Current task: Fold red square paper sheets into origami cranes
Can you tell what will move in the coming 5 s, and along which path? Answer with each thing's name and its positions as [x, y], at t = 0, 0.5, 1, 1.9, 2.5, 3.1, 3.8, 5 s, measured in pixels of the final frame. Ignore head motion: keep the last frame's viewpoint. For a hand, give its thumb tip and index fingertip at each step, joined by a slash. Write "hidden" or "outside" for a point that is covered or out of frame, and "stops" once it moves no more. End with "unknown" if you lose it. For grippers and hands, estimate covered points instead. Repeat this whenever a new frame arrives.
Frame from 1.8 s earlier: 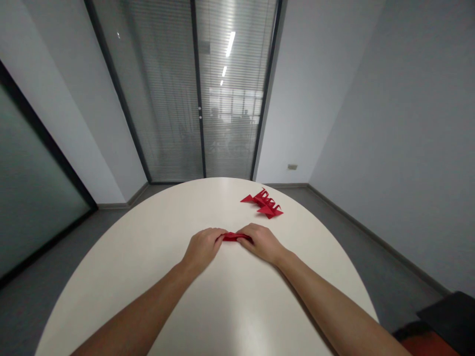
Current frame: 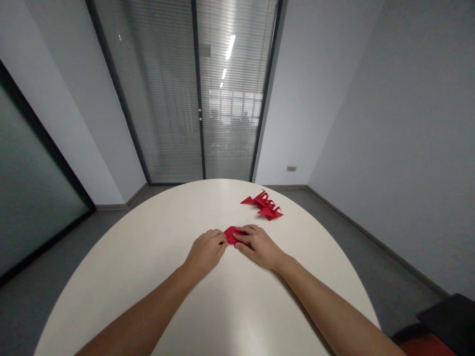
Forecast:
partly folded red origami paper: [231, 235] [233, 235] [234, 234] [234, 231] [236, 233] [239, 243] [232, 242] [230, 243]
left hand: [226, 243]/[228, 246] [224, 241]/[227, 243] [222, 246]/[231, 247] [226, 253]/[233, 245] [229, 254]/[239, 249] [226, 254]/[241, 249] [228, 251]/[235, 249] [225, 241]/[226, 243]
right hand: [237, 245]/[231, 239] [242, 237]/[235, 237] [246, 239]/[235, 239] [245, 236]/[241, 238] [237, 252]/[231, 234] [242, 256]/[231, 234] [237, 263]/[229, 234] [245, 248]/[229, 243]

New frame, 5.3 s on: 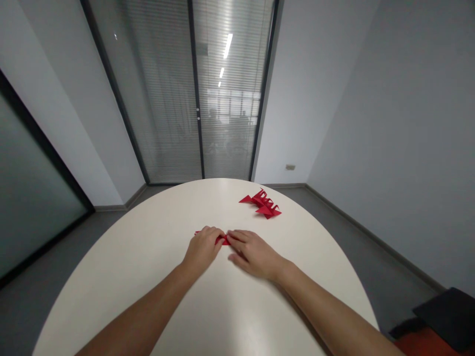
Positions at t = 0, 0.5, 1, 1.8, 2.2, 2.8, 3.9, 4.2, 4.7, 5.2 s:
left hand: [221, 239]/[224, 239] [228, 248]/[230, 236] [225, 250]/[226, 233] [223, 246]/[225, 231] [223, 245]/[224, 230] [224, 249]/[226, 232] [223, 245]/[230, 236] stops
right hand: [234, 253]/[223, 241] [228, 263]/[229, 234] [232, 260]/[228, 232] [231, 263]/[226, 234] [236, 252]/[232, 232] [234, 243]/[228, 235] [236, 239]/[232, 240] stops

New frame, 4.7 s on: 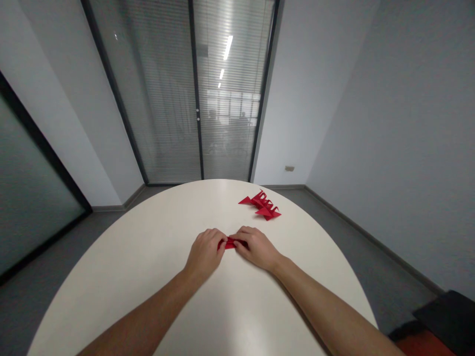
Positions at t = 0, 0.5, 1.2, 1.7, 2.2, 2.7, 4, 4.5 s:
left hand: [223, 241]/[226, 244] [223, 243]/[227, 244] [222, 238]/[227, 237] [225, 240]/[228, 235] [224, 244]/[228, 246] [225, 244]/[229, 245] [223, 246]/[228, 239] [226, 250]/[232, 247]
right hand: [236, 243]/[227, 240] [237, 243]/[229, 243] [236, 243]/[230, 232] [237, 242]/[232, 241] [239, 243]/[232, 243] [236, 245]/[232, 243] [238, 242]/[232, 240] [241, 248]/[233, 250]

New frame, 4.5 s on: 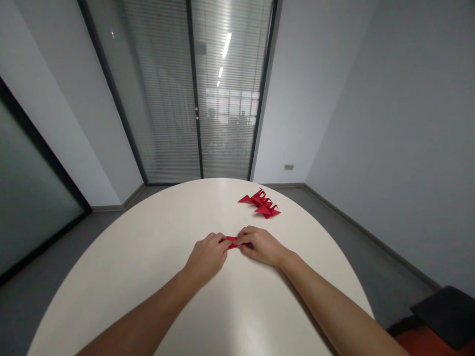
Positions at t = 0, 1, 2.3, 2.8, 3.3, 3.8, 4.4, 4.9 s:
left hand: [226, 248]/[232, 245] [232, 256]/[235, 243] [220, 254]/[234, 244] [222, 250]/[231, 241] [222, 247]/[230, 244] [223, 243]/[230, 244] [223, 241]/[229, 230] [222, 240]/[226, 230]
right hand: [241, 246]/[233, 247] [238, 246]/[244, 227] [243, 252]/[233, 245] [240, 243]/[233, 243] [242, 247]/[232, 244] [238, 251]/[232, 246] [233, 239]/[235, 246] [235, 235]/[235, 241]

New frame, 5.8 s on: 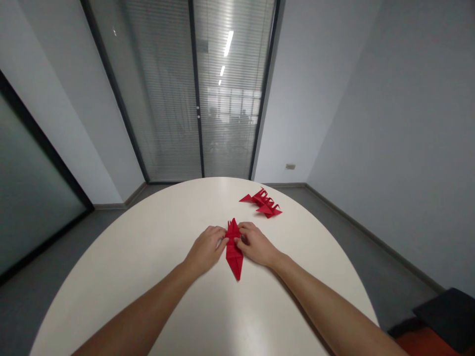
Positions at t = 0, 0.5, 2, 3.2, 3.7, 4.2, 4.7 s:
partly folded red origami paper: [234, 249] [233, 248] [233, 246] [234, 235] [236, 242] [235, 251] [238, 254]
left hand: [227, 239]/[230, 240] [224, 239]/[226, 222] [225, 241]/[231, 236] [235, 232]/[232, 235] [231, 238]/[233, 235] [225, 243]/[233, 240] [233, 237]/[233, 234]
right hand: [236, 239]/[235, 242] [236, 237]/[233, 230] [241, 240]/[232, 236] [237, 233]/[235, 233] [238, 236]/[237, 237] stops

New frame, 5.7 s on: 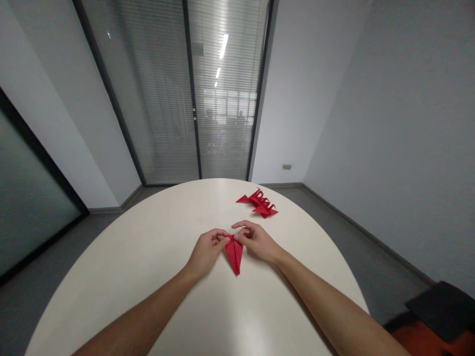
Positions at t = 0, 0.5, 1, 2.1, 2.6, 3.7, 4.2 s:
partly folded red origami paper: [234, 251] [232, 250] [231, 251] [232, 241] [231, 245] stops
left hand: [231, 238]/[230, 237] [228, 239]/[229, 238] [224, 243]/[228, 241] [229, 265]/[234, 247] [225, 248]/[229, 244] [223, 243]/[227, 239] [223, 244]/[228, 243]
right hand: [233, 237]/[231, 230] [231, 243]/[229, 235] [234, 245]/[228, 240] [238, 261]/[227, 238] [241, 254]/[226, 241] [236, 239]/[231, 229] [236, 241]/[228, 241]

